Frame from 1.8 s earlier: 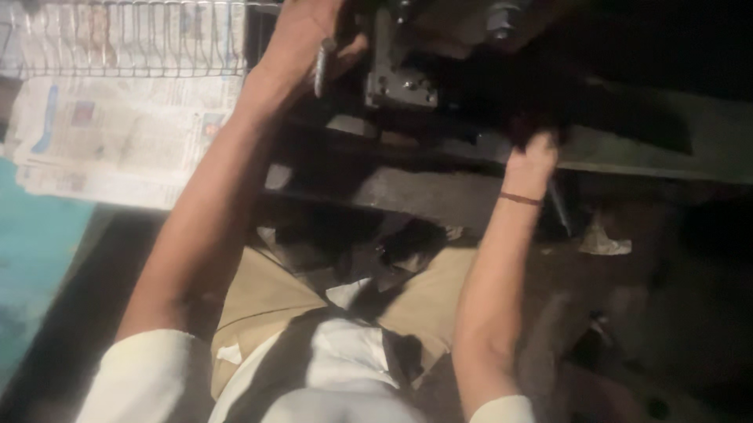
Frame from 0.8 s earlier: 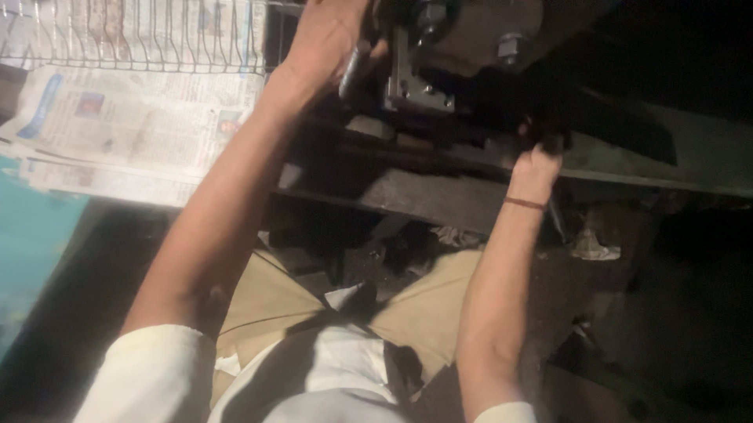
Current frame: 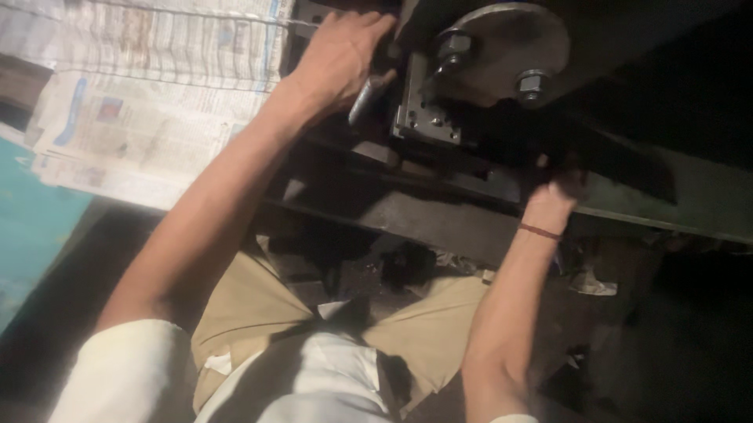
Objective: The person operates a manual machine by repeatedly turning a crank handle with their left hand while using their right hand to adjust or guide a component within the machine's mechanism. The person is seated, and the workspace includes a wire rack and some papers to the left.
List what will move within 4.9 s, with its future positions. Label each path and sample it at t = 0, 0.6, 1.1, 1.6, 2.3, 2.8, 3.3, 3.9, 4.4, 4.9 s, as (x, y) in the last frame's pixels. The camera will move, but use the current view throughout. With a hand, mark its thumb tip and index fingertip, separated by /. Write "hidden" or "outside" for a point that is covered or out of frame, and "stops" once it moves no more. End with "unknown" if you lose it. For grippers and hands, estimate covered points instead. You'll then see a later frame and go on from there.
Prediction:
silver metal crank handle: (364, 101) (357, 95) (373, 89) (371, 89) (344, 95) (357, 99) (358, 94) (360, 89) (361, 87) (357, 95)
dark metal machine lever: (557, 217) (542, 215) (541, 211) (544, 211) (550, 222) (551, 224) (543, 221) (545, 219) (546, 213) (550, 222)
left hand: (389, 74)/(383, 23) (390, 71)/(390, 12) (373, 44)/(379, 11) (392, 61)/(380, 17) (386, 75)/(391, 15) (387, 68)/(382, 23) unknown
right hand: (579, 160)/(576, 140) (551, 140)/(548, 131) (555, 133)/(546, 122) (558, 137)/(552, 126) (575, 161)/(571, 139) (576, 152)/(574, 133) (553, 146)/(550, 133) (551, 142)/(553, 130) (555, 155)/(558, 137) (569, 157)/(562, 137)

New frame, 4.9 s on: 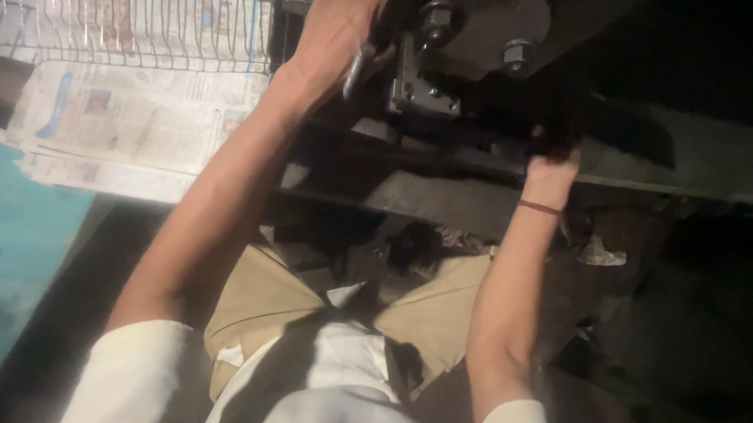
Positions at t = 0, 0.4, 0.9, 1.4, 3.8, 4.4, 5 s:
dark metal machine lever: (559, 196) (560, 195) (544, 190) (556, 195) (548, 198) (550, 190) (551, 190)
left hand: (384, 32)/(377, 12) (371, 12)/(378, 1) unknown
right hand: (577, 129)/(569, 108) (592, 126)/(584, 102) (563, 126)/(558, 109) (565, 119)/(560, 102) (563, 118)/(560, 102) (558, 112)/(553, 97) (563, 125)/(559, 105)

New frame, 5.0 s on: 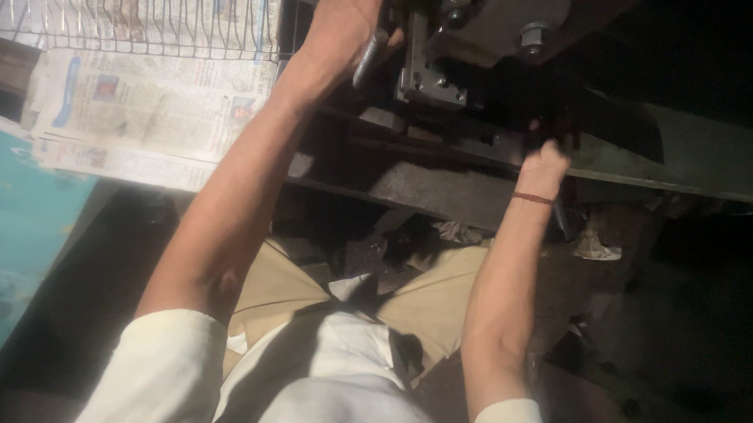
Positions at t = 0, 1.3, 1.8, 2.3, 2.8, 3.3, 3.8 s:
silver metal crank handle: (368, 59) (359, 65) (364, 64) (371, 64) (365, 63) (351, 65) (358, 70)
left hand: (398, 28)/(384, 11) (373, 13)/outside (393, 33)/(383, 4) (392, 30)/outside (396, 34)/outside (376, 39)/(376, 2) (376, 17)/outside
right hand: (569, 124)/(566, 104) (586, 125)/(580, 103) (582, 113)/(574, 94) (576, 114)/(569, 94) (577, 126)/(573, 106) (598, 136)/(593, 112) (590, 131)/(589, 106)

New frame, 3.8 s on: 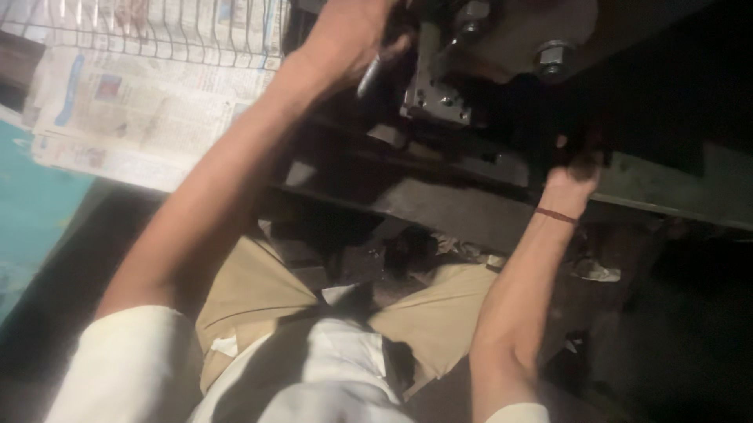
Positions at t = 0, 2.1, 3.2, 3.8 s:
left hand: (392, 25)/outside (394, 9)/(395, 5) (390, 18)/(393, 9) (409, 40)/(395, 13)
right hand: (600, 146)/(600, 121) (599, 145)/(594, 125) (580, 141)/(574, 119) (579, 127)/(573, 110)

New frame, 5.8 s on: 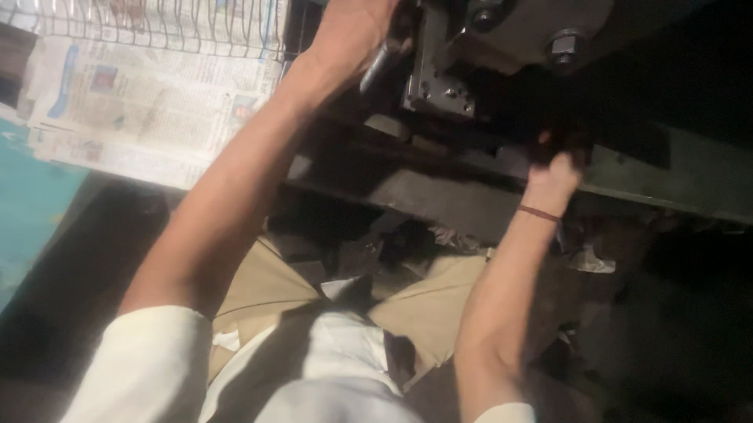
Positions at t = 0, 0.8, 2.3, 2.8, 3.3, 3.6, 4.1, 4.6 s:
silver metal crank handle: hidden (375, 67) hidden (374, 66) (385, 64) (397, 63) (391, 58) (384, 57)
right hand: (580, 130)/(578, 111) (585, 125)/(576, 110) (610, 138)/(603, 111) (590, 128)/(587, 109) (586, 126)/(581, 102) (587, 126)/(579, 101) (587, 121)/(582, 99) (580, 120)/(577, 102)

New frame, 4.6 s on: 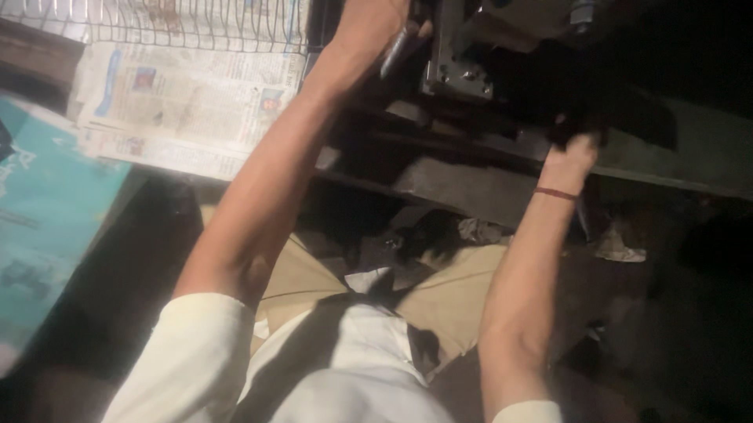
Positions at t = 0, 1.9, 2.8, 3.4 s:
left hand: (421, 16)/(404, 8) (409, 14)/(399, 1) (423, 29)/(407, 1) (423, 23)/outside
right hand: (597, 109)/(592, 90) (598, 116)/(595, 96) (591, 112)/(588, 96) (599, 122)/(598, 107)

